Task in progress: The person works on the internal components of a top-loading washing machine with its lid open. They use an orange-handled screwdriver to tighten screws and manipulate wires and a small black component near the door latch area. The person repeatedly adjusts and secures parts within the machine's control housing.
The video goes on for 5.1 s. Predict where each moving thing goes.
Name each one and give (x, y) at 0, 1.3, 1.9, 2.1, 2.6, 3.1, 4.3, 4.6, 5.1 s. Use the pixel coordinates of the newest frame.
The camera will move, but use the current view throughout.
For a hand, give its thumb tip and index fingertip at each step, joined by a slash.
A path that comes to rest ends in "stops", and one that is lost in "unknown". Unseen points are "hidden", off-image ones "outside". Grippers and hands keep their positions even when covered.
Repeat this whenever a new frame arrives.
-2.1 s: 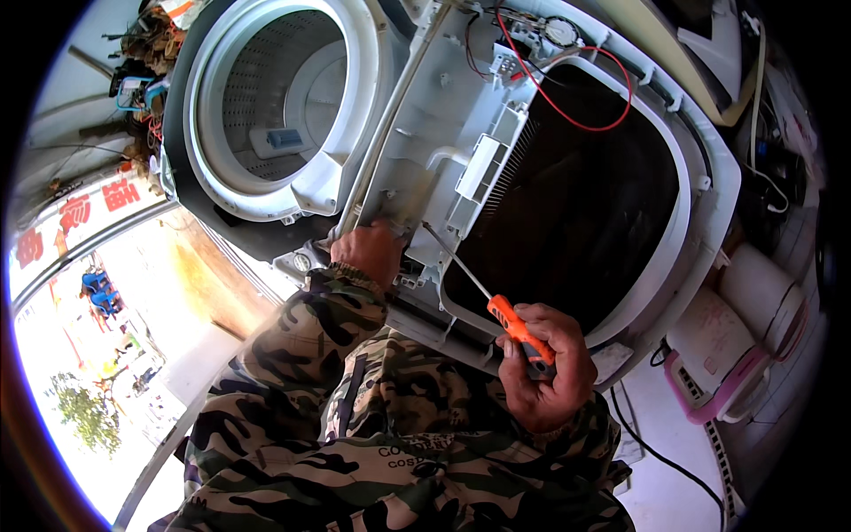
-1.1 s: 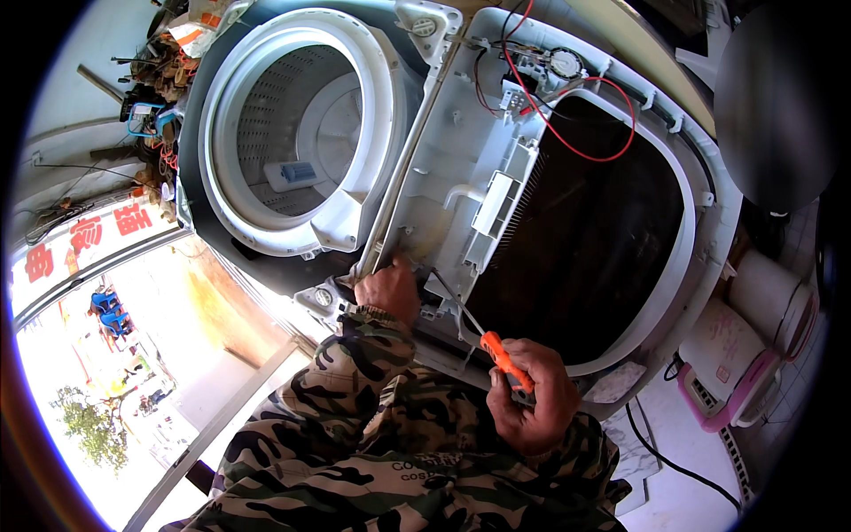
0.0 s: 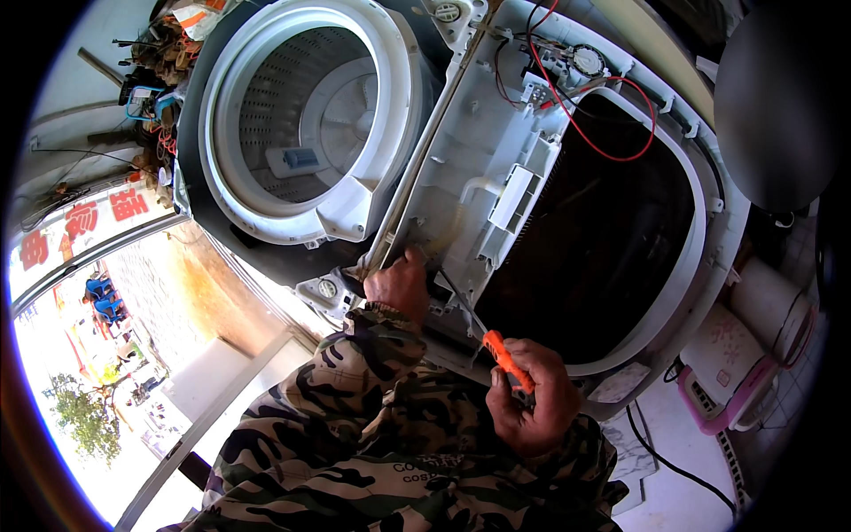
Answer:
orange-handled screwdriver: (489, 336) (487, 344) (492, 350) (510, 343) (514, 328) (511, 316) (497, 317) (489, 316) (479, 316)
small black valve component: hidden hidden hidden (430, 290) (427, 279) (428, 269) stops
left hand: (412, 270)/(406, 258) (431, 276)/(423, 245) (429, 290)/(409, 260) (446, 297)/(420, 285) (448, 279)/(417, 290) (447, 265)/(433, 288) (444, 278)/(414, 270) (440, 276)/(408, 263) (437, 279)/(405, 260)
right hand: (493, 375)/(516, 354) (504, 384)/(521, 358) (510, 394)/(527, 366) (528, 387)/(549, 358) (542, 372)/(554, 340) (538, 358)/(549, 324) (522, 357)/(532, 325) (512, 350)/(524, 322) (496, 356)/(508, 326)

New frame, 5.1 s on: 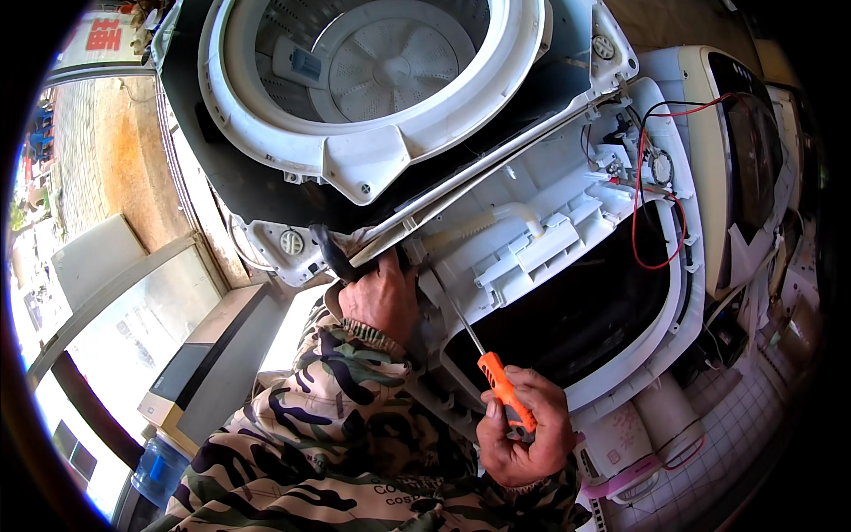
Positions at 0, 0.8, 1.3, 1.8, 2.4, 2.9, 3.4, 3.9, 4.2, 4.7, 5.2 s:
orange-handled screwdriver: (487, 358) (474, 354) (477, 358) (475, 354) (448, 355) (447, 351) (447, 347) (447, 346) (442, 352) (446, 347) (448, 340)
small black valve component: (402, 255) (404, 256) (405, 256) (405, 256) (406, 256) (407, 255) (406, 255) (408, 255) (406, 256) (393, 277) (393, 277)
left hand: (411, 277)/(384, 240) (416, 274)/(389, 242) (417, 274)/(389, 241) (416, 275)/(389, 241) (417, 271)/(394, 240) (417, 274)/(400, 244) (418, 273)/(397, 240) (418, 274)/(396, 239) (417, 274)/(394, 238) (410, 328)/(397, 296) (356, 308)/(374, 283)
right hand: (487, 402)/(522, 381) (473, 398)/(502, 383) (484, 400)/(509, 383) (482, 398)/(506, 382) (433, 401)/(458, 382) (435, 397)/(461, 381) (432, 394)/(455, 378) (431, 390)/(456, 373) (430, 386)/(457, 372) (441, 383)/(472, 370) (444, 376)/(477, 361)

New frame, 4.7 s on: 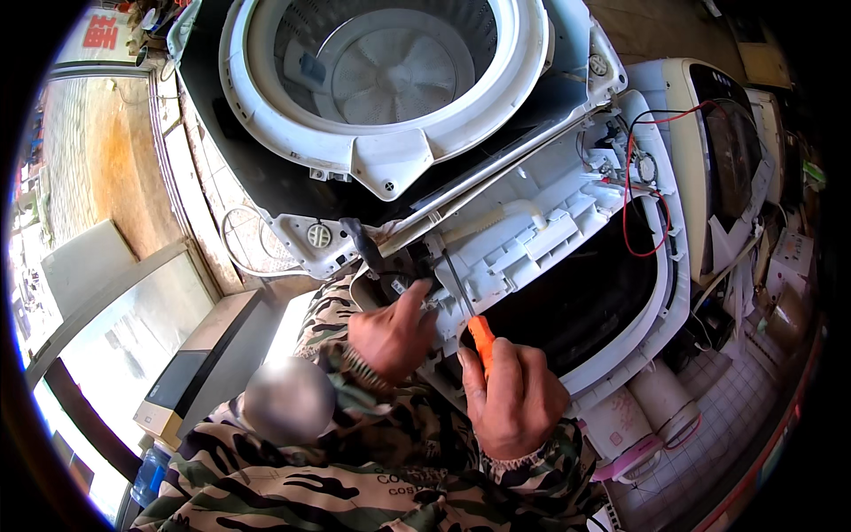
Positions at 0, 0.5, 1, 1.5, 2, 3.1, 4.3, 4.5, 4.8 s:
orange-handled screwdriver: (476, 322) (477, 315) (471, 324) (491, 310) (484, 314) (495, 317) (481, 306) (480, 310) (484, 319)
left hand: (432, 314)/(420, 284) (378, 299)/(390, 277) (379, 297)/(394, 260) (385, 299)/(399, 260) (381, 295)/(395, 254) (387, 295)/(399, 262) (375, 296)/(395, 259) stops
right hand: (471, 355)/(501, 340) (474, 349)/(505, 331) (471, 349)/(505, 350) (507, 336)/(536, 340) (482, 335)/(515, 327) (497, 328)/(515, 339) (492, 338)/(500, 321) (480, 329)/(494, 322) (485, 332)/(498, 319)

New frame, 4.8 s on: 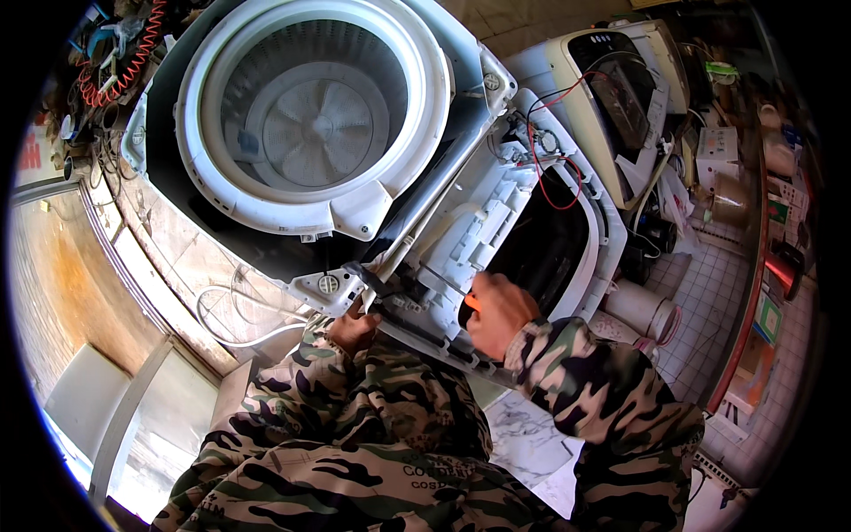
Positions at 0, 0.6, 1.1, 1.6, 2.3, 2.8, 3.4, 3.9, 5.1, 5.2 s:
orange-handled screwdriver: (468, 298) (467, 285) (467, 290) (463, 290) (469, 282) (454, 281) (545, 313) (727, 381) (490, 374) (490, 374)
left hand: (377, 316)/(378, 287) (376, 317)/(380, 285) (376, 319)/(376, 287) (375, 321)/(377, 286) (378, 320)/(382, 283) (377, 321)/(377, 277) (353, 321)/(366, 317) (380, 350)/(380, 354) (371, 329)/(392, 324) (371, 329)/(392, 324)
right hand: (473, 306)/(478, 294) (472, 288)/(482, 287) (473, 293)/(481, 298) (463, 289)/(471, 287) (472, 283)/(475, 280) (471, 304)/(466, 290) (534, 342)/(549, 310) (747, 399)/(694, 420) (507, 385)/(500, 363) (506, 384)/(500, 362)

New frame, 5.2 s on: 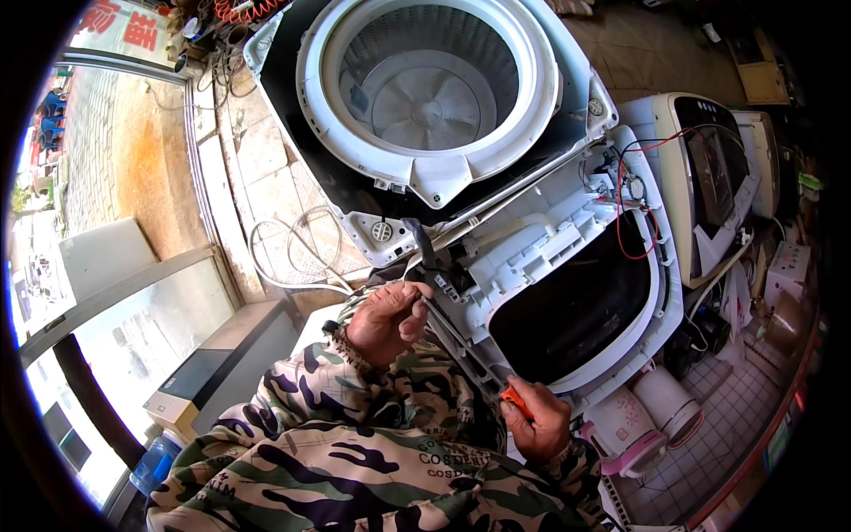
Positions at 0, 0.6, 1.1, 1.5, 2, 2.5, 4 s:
orange-handled screwdriver: (497, 386) (514, 383) (546, 341) (550, 326) (535, 322) (398, 332) (429, 331)
small metal screw: (423, 298) (441, 293) (471, 274) (478, 266) (439, 264) hidden hidden
left hand: (403, 287)/(425, 291) (429, 281)/(442, 289) (458, 265)/(478, 270) (462, 260)/(485, 264) (462, 268)/(484, 282) (361, 286)/(380, 309) (442, 283)/(450, 291)
right hand: (509, 404)/(513, 377) (529, 403)/(539, 383) (558, 373)/(580, 353) (563, 357)/(583, 339) (558, 346)/(564, 328) (504, 221)/(506, 212) (478, 242)/(485, 242)

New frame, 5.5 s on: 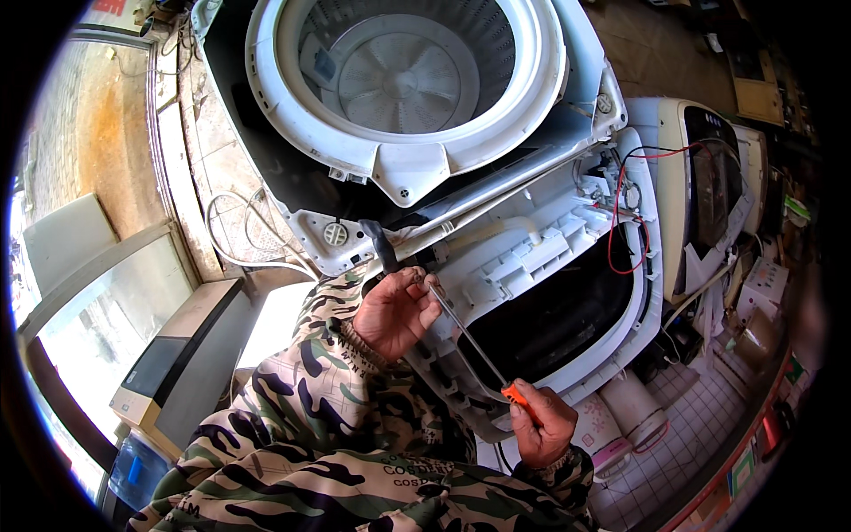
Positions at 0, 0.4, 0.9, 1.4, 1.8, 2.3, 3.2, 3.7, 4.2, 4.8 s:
orange-handled screwdriver: (503, 383) (503, 380) (513, 381) (530, 344) (523, 343) (493, 374) (353, 376) (345, 375) (349, 367) (470, 366)
small metal screw: (429, 285) (427, 281) (443, 285) (455, 262) (444, 263) (406, 298) hidden hidden hidden hidden
left hand: (408, 271)/(417, 277) (411, 272)/(423, 275) (430, 273)/(439, 281) (437, 263)/(455, 262) (448, 268)/(473, 272) (389, 277)/(409, 285) (297, 306)/(320, 341) (299, 306)/(323, 333) (313, 302)/(338, 329) (441, 279)/(464, 307)
right hand: (519, 407)/(521, 380) (520, 404)/(521, 377) (522, 412)/(541, 392) (538, 379)/(561, 365) (537, 374)/(557, 358) (514, 398)/(520, 384) (443, 298)/(445, 289) (444, 247)/(446, 254) (444, 254)/(446, 254) (487, 408)/(502, 378)

